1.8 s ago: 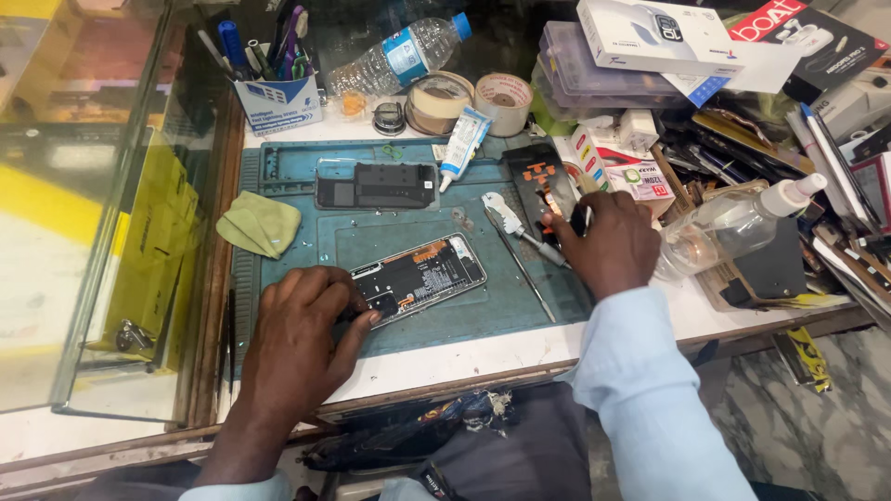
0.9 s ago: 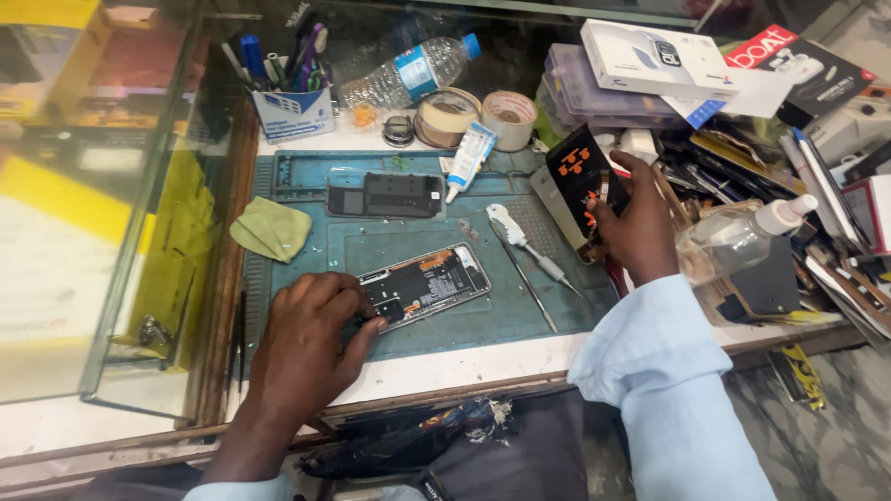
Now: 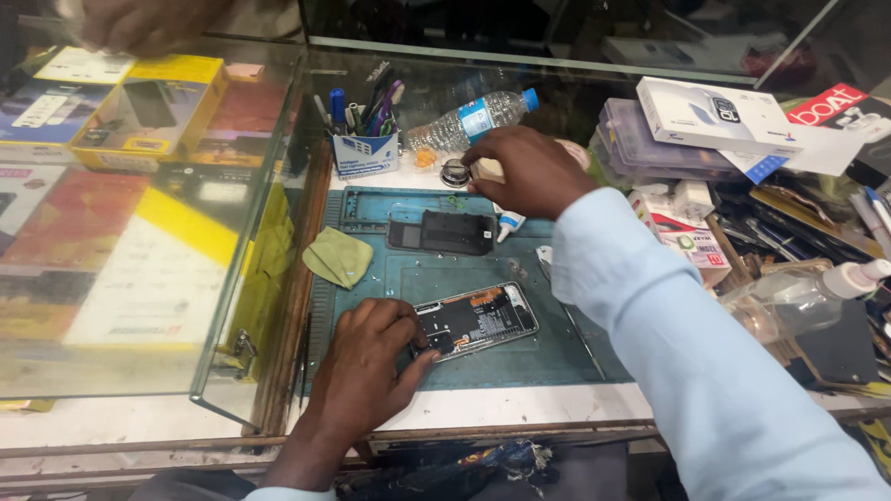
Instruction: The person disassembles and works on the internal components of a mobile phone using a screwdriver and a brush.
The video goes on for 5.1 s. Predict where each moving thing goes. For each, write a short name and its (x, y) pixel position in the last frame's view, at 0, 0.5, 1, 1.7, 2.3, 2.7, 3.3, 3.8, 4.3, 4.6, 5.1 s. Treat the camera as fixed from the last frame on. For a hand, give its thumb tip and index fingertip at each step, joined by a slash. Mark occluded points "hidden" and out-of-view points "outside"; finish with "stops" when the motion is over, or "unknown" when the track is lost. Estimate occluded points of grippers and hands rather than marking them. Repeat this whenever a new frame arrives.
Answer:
metal tweezers: hidden hidden hidden (473, 52) (551, 351) (564, 386) (516, 403) (510, 411) (519, 402) (517, 405) (520, 398)
left hand: (432, 361)/(416, 346) (432, 359)/(417, 342) (429, 354)/(418, 335) (418, 343)/(411, 327) (438, 371)/(423, 304) (438, 371)/(423, 307) stops
right hand: (475, 190)/(472, 164) (386, 97)/(406, 58) (376, 97)/(389, 92) (506, 4)/(511, 9) (553, 339)/(548, 319) (511, 368)/(510, 334) (473, 380)/(477, 360) (472, 380)/(480, 370) stops

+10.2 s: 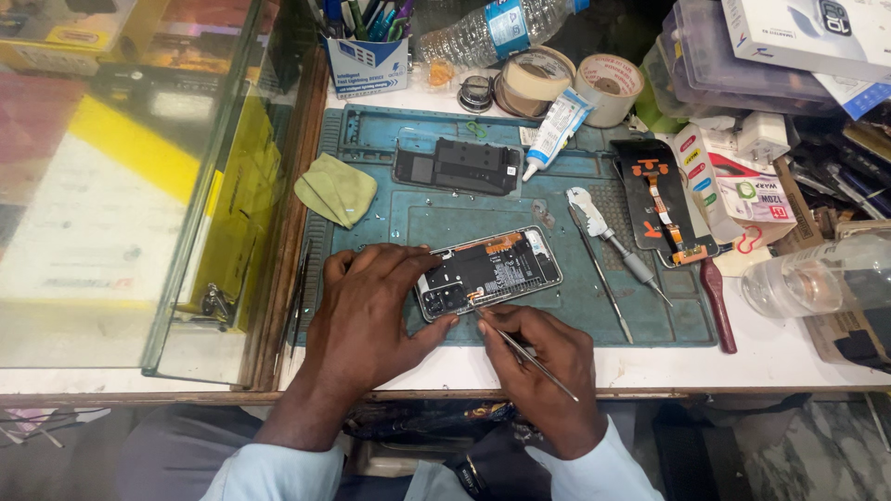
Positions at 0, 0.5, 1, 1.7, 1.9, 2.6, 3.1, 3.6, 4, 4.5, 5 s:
metal tweezers: (532, 359) (536, 366) (520, 377) (520, 376) (538, 373) (531, 366) (526, 377) (520, 371) (524, 369) (510, 378) (524, 382)
left hand: (445, 324)/(434, 260) (448, 323)/(434, 261) (448, 323)/(434, 260) (448, 324)/(434, 262) (457, 328)/(438, 263) (411, 279)/(406, 259) (419, 286)/(419, 259) (417, 287)/(417, 261) (418, 289)/(416, 260) (418, 290)/(416, 260) (444, 319)/(446, 273)

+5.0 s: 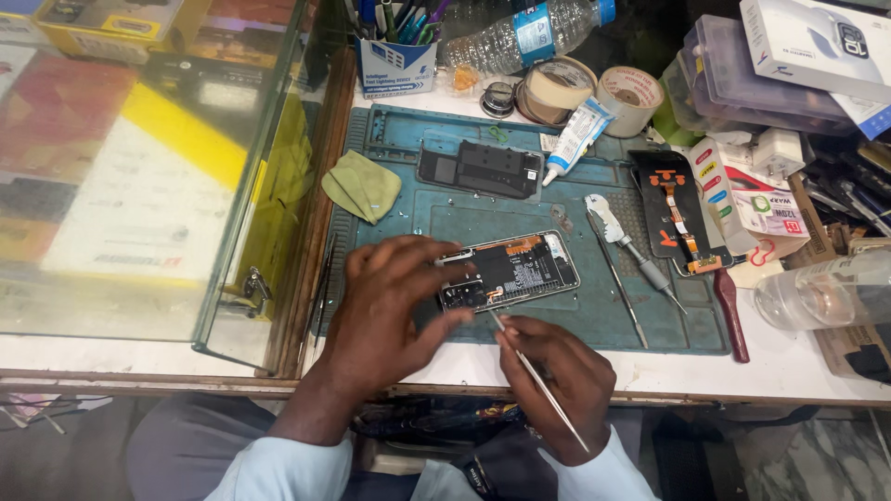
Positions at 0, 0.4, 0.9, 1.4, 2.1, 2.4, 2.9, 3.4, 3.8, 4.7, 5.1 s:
metal tweezers: (540, 383) (540, 392) (497, 366) (505, 383) (564, 401) (583, 389) (540, 381) (527, 378) (527, 381) (503, 384) (502, 379)
left hand: (465, 317)/(468, 272) (429, 281)/(429, 291) (413, 277)/(427, 254) (416, 273)/(425, 260) (397, 288)/(390, 295) (423, 312)/(427, 253) (449, 323)/(436, 251) (447, 321)/(434, 252) (446, 321)/(434, 251) stops
right hand: (502, 345)/(511, 341) (488, 364)/(503, 351) (450, 336)/(463, 321) (458, 363)/(465, 349) (509, 379)/(519, 361) (535, 357)/(541, 331) (494, 341)/(504, 333) (481, 343)/(492, 339) (482, 343)/(494, 337) (459, 346)/(470, 340) (461, 344)/(468, 338)

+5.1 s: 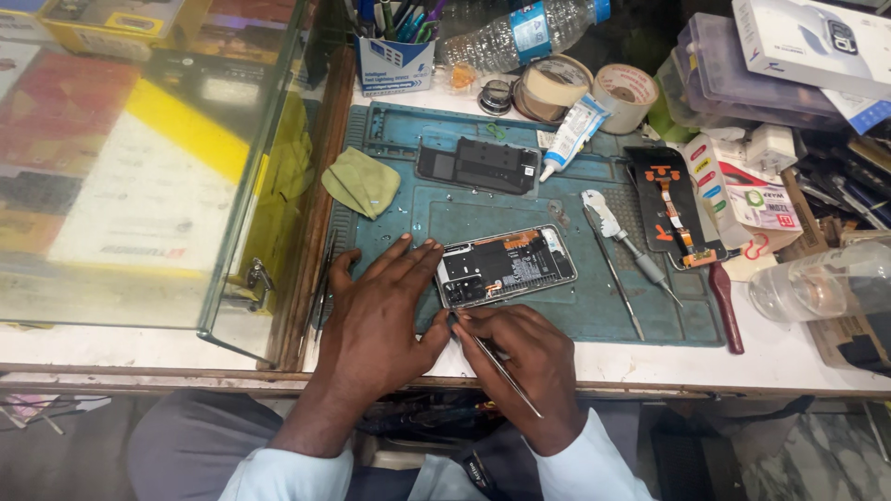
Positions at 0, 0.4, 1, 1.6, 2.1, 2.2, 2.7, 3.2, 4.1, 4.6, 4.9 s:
metal tweezers: (503, 370) (507, 373) (496, 384) (560, 323) (555, 323) (552, 324) (618, 316) (678, 278) hidden hidden hidden
thin metal pry tool: (614, 276) (614, 276) (614, 276) (614, 276) (614, 276) (614, 276) (614, 276) (614, 276) (634, 266) (543, 266) (532, 257)
left hand: (441, 318)/(432, 247) (448, 313)/(440, 258) (447, 312)/(447, 272) (453, 315)/(444, 267) (450, 315)/(446, 264) (449, 314)/(445, 263) (450, 313)/(444, 252) (461, 333)/(447, 247) (468, 335)/(459, 254) (472, 327)/(448, 249) (472, 321)/(454, 266)
right hand: (462, 336)/(469, 330) (468, 337)/(474, 330) (466, 336)/(469, 331) (508, 315)/(508, 297) (501, 315)/(504, 299) (498, 315)/(503, 299) (572, 305)/(569, 312) (659, 284)/(680, 270) (629, 277)/(637, 269) (545, 271)/(545, 262) (532, 267)/(529, 256)

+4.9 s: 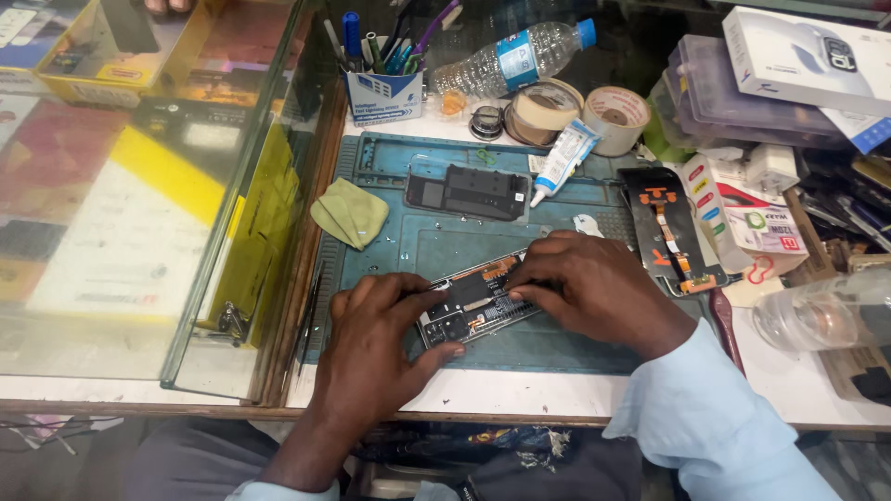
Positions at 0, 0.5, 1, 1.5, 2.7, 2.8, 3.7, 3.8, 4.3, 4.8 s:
thin metal pry tool: (512, 292) (506, 285) (508, 285) (506, 286) (524, 259) (525, 261) (521, 259) (519, 262) (517, 348) (516, 345)
left hand: (456, 356)/(438, 299) (456, 358)/(446, 312) stops
right hand: (517, 299)/(515, 288) (514, 291)/(508, 284) (516, 294)/(510, 285) (513, 295)/(508, 286) (517, 297)/(498, 292) (512, 296)/(493, 294) (508, 298)/(489, 294) (509, 295)/(490, 290) (536, 364)/(514, 342) (542, 362)/(516, 337)

